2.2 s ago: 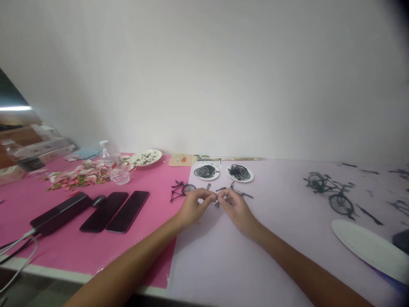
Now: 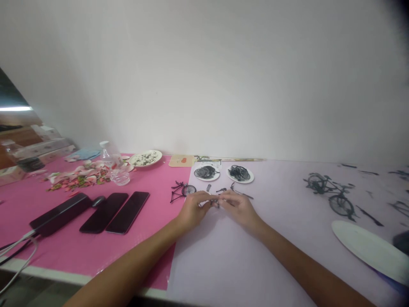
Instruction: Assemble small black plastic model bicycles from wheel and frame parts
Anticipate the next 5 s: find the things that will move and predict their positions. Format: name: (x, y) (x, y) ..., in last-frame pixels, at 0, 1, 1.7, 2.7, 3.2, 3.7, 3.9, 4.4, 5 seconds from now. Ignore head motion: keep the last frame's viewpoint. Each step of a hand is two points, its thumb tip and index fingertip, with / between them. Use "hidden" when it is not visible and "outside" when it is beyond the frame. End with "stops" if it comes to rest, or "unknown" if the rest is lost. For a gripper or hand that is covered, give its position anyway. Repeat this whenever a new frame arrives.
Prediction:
small thin screwdriver: (246, 195) hidden (237, 189) (227, 195) (228, 197) stops

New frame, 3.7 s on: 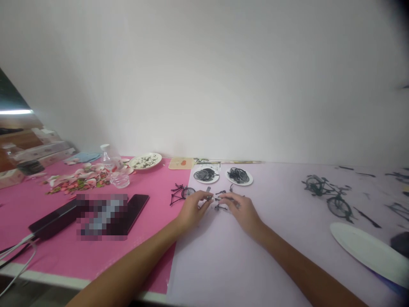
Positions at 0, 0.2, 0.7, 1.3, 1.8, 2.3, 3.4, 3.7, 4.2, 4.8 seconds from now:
right hand: (223, 198)/(219, 198) (223, 198)/(220, 200) (225, 198)/(226, 207) (223, 198)/(226, 208) (222, 201)/(226, 203) (224, 197)/(227, 208) (225, 197)/(227, 209) (223, 200)/(227, 205) (225, 197)/(230, 209) (223, 200)/(225, 205)

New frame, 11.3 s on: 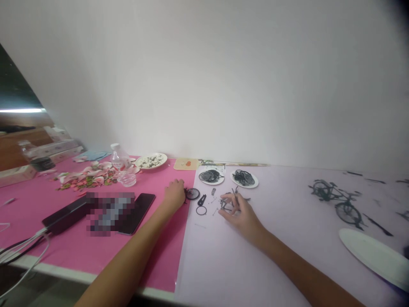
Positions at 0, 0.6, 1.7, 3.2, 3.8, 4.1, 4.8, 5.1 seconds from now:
black model bicycle frame: (184, 195) (184, 193) (214, 201) stops
small thin screwdriver: (236, 200) (235, 199) (240, 200) (239, 200) (241, 202) (242, 203) (244, 225) (255, 225)
left hand: (180, 189)/(183, 184) (182, 188)/(184, 185) (213, 196)/(216, 189) (221, 203)/(216, 189) (221, 201)/(216, 187) stops
right hand: (221, 210)/(228, 204) (221, 210)/(227, 203) (224, 204)/(232, 202) (227, 202)/(230, 203) (228, 203)/(235, 206) (228, 204)/(232, 204) (230, 203)/(237, 213) (240, 198)/(233, 205)

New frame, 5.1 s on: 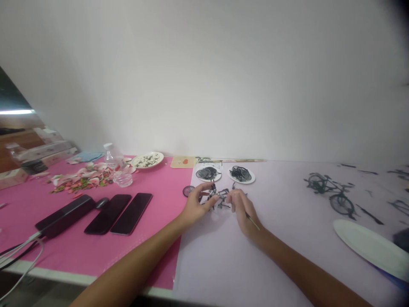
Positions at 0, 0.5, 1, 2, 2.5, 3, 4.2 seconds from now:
black model bicycle frame: (211, 195) (212, 195) (214, 195) (215, 198) (216, 200) (216, 201) (222, 199)
small thin screwdriver: (251, 220) (236, 211) (236, 216) (236, 218) (237, 218) (237, 218) (243, 209)
right hand: (236, 194)/(229, 201) (225, 199)/(223, 201) (225, 199)/(222, 202) (225, 201)/(222, 204) (226, 201)/(223, 205) (225, 202)/(223, 206) (234, 193)/(230, 199)

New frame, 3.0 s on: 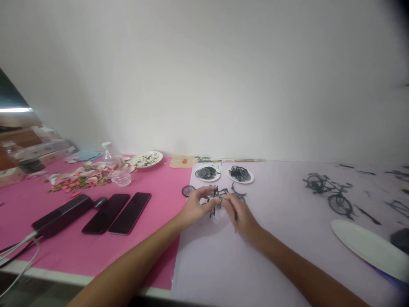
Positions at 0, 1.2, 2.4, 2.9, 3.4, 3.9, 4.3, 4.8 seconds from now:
small thin screwdriver: (236, 217) (242, 209) (239, 209) (237, 205) (235, 205) stops
left hand: (219, 199)/(218, 188) (221, 201)/(211, 179) (214, 190)/(210, 191) (212, 190)/(214, 183) (216, 207)/(218, 186) (215, 207)/(219, 191) stops
right hand: (224, 201)/(222, 205) (233, 193)/(229, 198) (225, 199)/(221, 204) (224, 196)/(224, 205) (224, 198)/(228, 208) stops

